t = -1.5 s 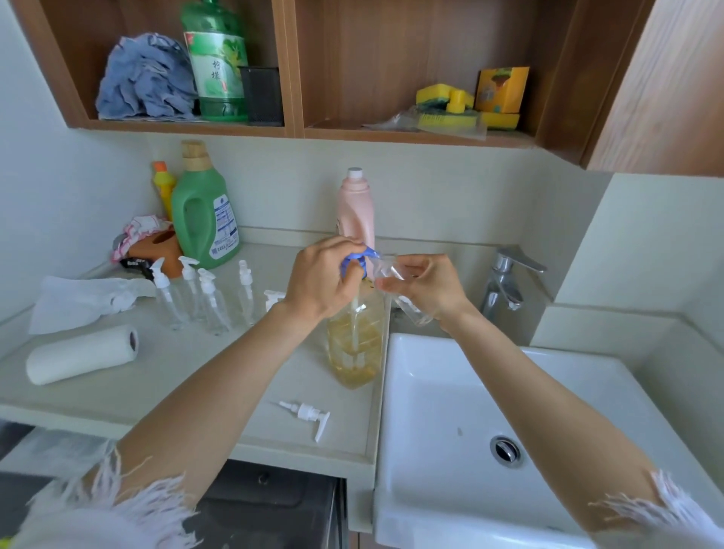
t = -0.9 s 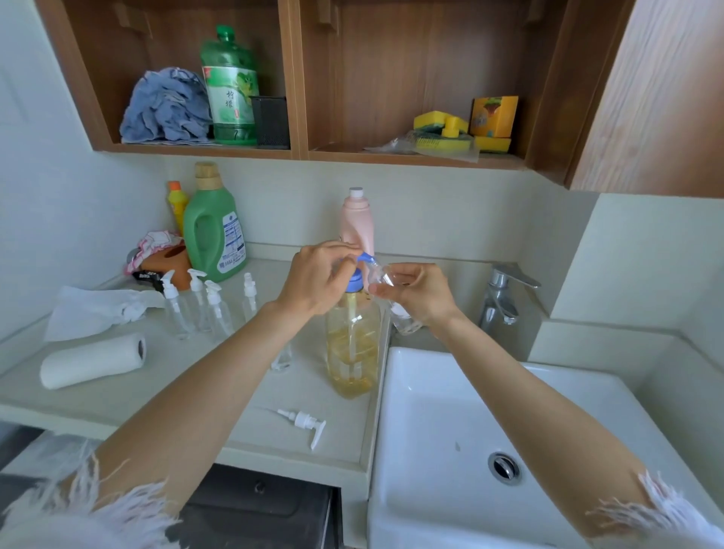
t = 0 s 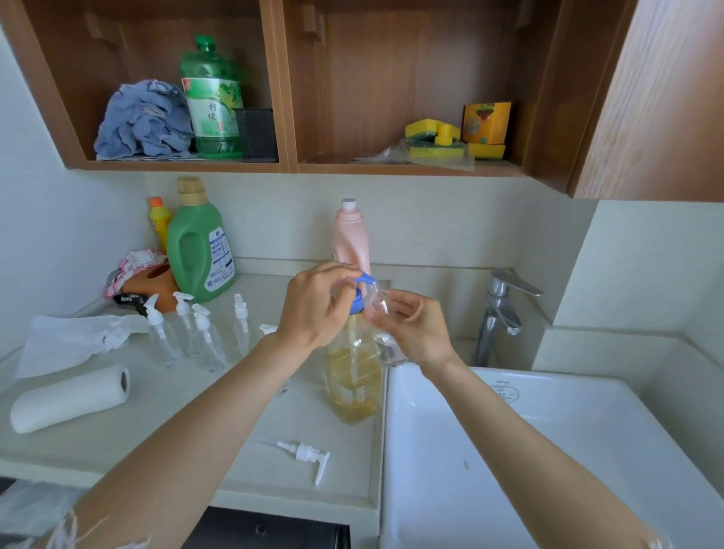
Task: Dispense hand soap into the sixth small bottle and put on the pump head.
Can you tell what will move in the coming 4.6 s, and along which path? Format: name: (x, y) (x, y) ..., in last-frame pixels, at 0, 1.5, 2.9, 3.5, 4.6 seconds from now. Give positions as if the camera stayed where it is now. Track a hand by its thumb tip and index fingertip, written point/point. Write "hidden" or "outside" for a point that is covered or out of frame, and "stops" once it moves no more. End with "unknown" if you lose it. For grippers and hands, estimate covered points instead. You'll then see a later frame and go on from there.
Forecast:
large yellow soap bottle with blue pump: (354, 364) (334, 350) (330, 355) stops

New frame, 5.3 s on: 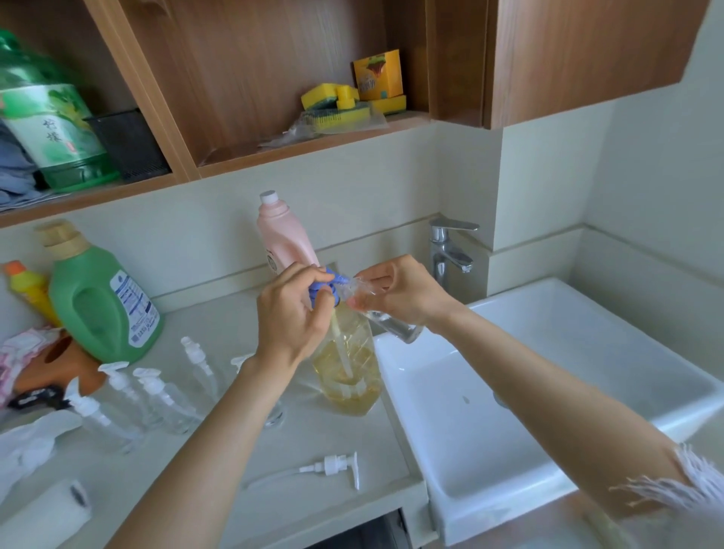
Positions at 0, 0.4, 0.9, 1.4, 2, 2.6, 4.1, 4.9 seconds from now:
small clear plastic bottle: (386, 314) (377, 314) (413, 234) (422, 201) (386, 204) (393, 273) (375, 311) (377, 310)
large yellow soap bottle with blue pump: (344, 355) (342, 368) (335, 379) (335, 379) (335, 379) (335, 379) (324, 353) (322, 346)
left hand: (320, 286)/(333, 281) (306, 262)/(326, 266) (367, 253)/(422, 272) (433, 260)/(426, 243) (402, 261)/(407, 241) (301, 255)/(310, 246) (313, 283)/(329, 267) (318, 289)/(331, 277)
right hand: (344, 303)/(350, 286) (347, 309)/(354, 282) (417, 188)/(382, 166) (409, 194)/(410, 194) (370, 224)/(359, 207) (376, 278)/(384, 276) (355, 320)/(357, 294) (360, 320)/(355, 297)

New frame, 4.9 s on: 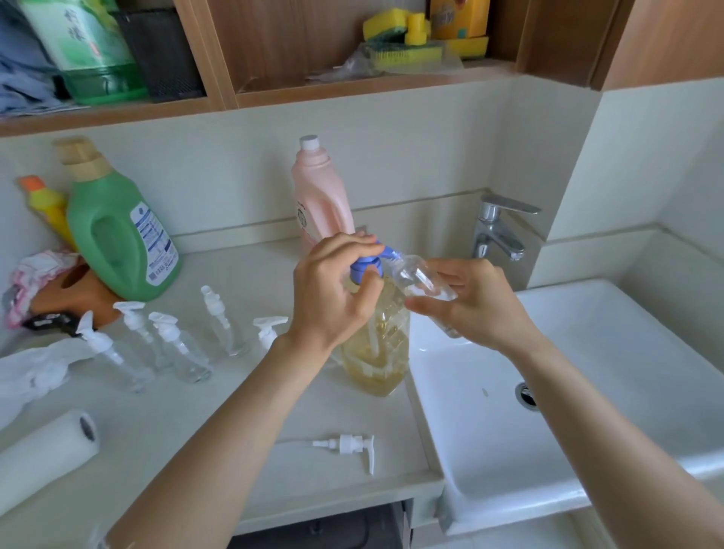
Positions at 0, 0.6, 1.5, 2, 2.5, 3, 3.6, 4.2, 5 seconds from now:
small clear plastic bottle: (428, 293) (423, 288) (428, 288) (427, 283) (430, 294) (426, 284) (426, 289) (422, 292) (416, 277)
large yellow soap bottle with blue pump: (374, 334) (376, 352) (388, 364) (391, 389) (386, 393) (384, 377) (407, 380) (405, 339) (449, 338)
left hand: (366, 259)/(380, 246) (369, 260)/(382, 246) (362, 260)/(379, 244) (362, 244)/(382, 230) (368, 265)/(384, 247) (360, 246)/(380, 240) (360, 228)/(377, 233) (365, 230)/(379, 224) (371, 262)/(361, 224)
right hand: (406, 301)/(404, 273) (400, 299)/(402, 268) (402, 293)/(403, 264) (400, 286)/(403, 255) (402, 298)/(405, 265) (396, 288)/(404, 262) (396, 286)/(401, 258) (399, 294)/(395, 268) (396, 283)/(391, 251)

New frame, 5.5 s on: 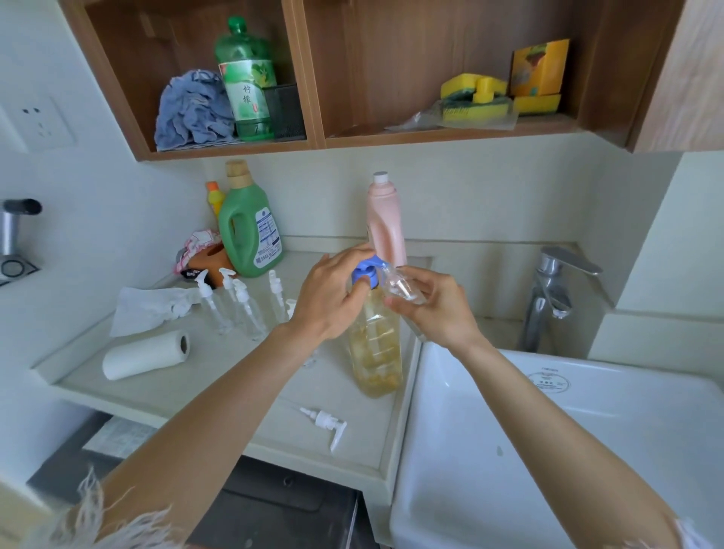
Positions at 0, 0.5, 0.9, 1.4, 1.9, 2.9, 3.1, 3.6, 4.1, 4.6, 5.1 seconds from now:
left hand: (364, 273)/(373, 251) (356, 265)/(368, 249) (366, 272)/(373, 256) (364, 259)/(373, 250) (371, 266)/(377, 254) (365, 256)/(372, 248) (364, 259)/(372, 251) (359, 270)/(376, 254) (348, 282)/(367, 265) (358, 261)/(370, 252) (347, 268)/(371, 262)

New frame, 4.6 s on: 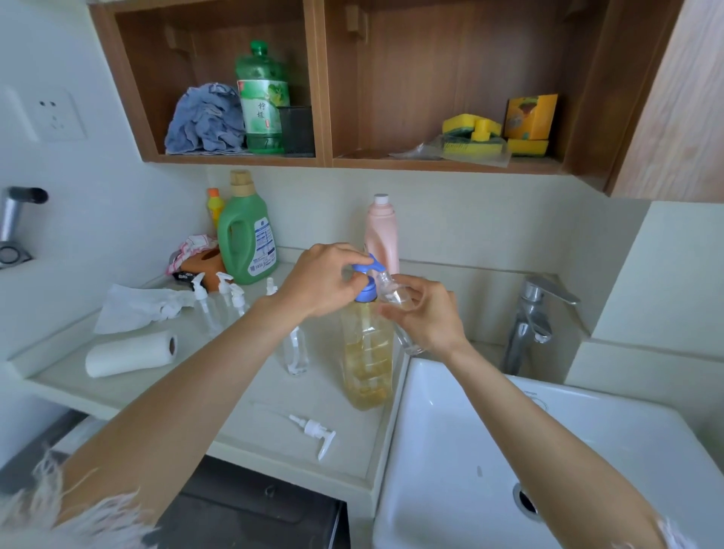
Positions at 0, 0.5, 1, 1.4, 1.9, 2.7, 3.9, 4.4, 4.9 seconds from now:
small clear plastic bottle: (400, 311) (401, 313) (398, 297) (408, 279) (412, 283) (397, 308) (398, 307) (401, 309) (403, 314)
left hand: (364, 273)/(373, 266) (354, 279)/(373, 275) (340, 273)/(352, 265) (395, 320)/(414, 314) (429, 339)/(400, 305) (356, 286)/(382, 258) (358, 276)/(377, 263) (361, 289)/(377, 275) (369, 294)/(379, 280)
right hand: (374, 307)/(384, 279) (376, 309)/(387, 281) (391, 288)/(398, 255) (408, 253)/(399, 225) (393, 284)/(392, 268) (379, 307)/(381, 291) (379, 301)/(386, 278) (382, 307)/(384, 288) (383, 308)/(383, 290)

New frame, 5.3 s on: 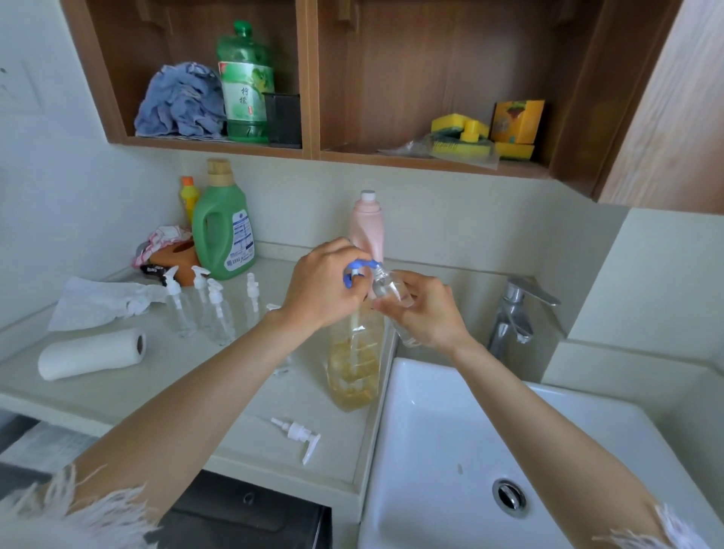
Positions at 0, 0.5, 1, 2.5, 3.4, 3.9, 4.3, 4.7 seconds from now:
small clear plastic bottle: (396, 303) (393, 313) (390, 306) (353, 406) (284, 393) (266, 391) (274, 390) (277, 387)
white pump head with tube: (297, 432) (297, 432) (297, 432) (300, 428) (194, 278) (186, 295) (191, 288) (258, 357)
large yellow soap bottle with blue pump: (355, 350) (354, 351) (355, 350) (348, 336) stops
left hand: (364, 269)/(372, 261) (361, 280)/(371, 276) (357, 261)/(368, 264) (306, 436)/(320, 427) (215, 277)/(219, 257) (217, 295)/(217, 276) (216, 288)/(217, 269) (273, 366)/(285, 348)
right hand: (373, 300)/(376, 280) (370, 307)/(371, 290) (366, 302)/(371, 280) (332, 401)/(357, 370) (258, 390)/(293, 356) (243, 386)/(272, 356) (253, 387)/(279, 355) (255, 389)/(279, 373)

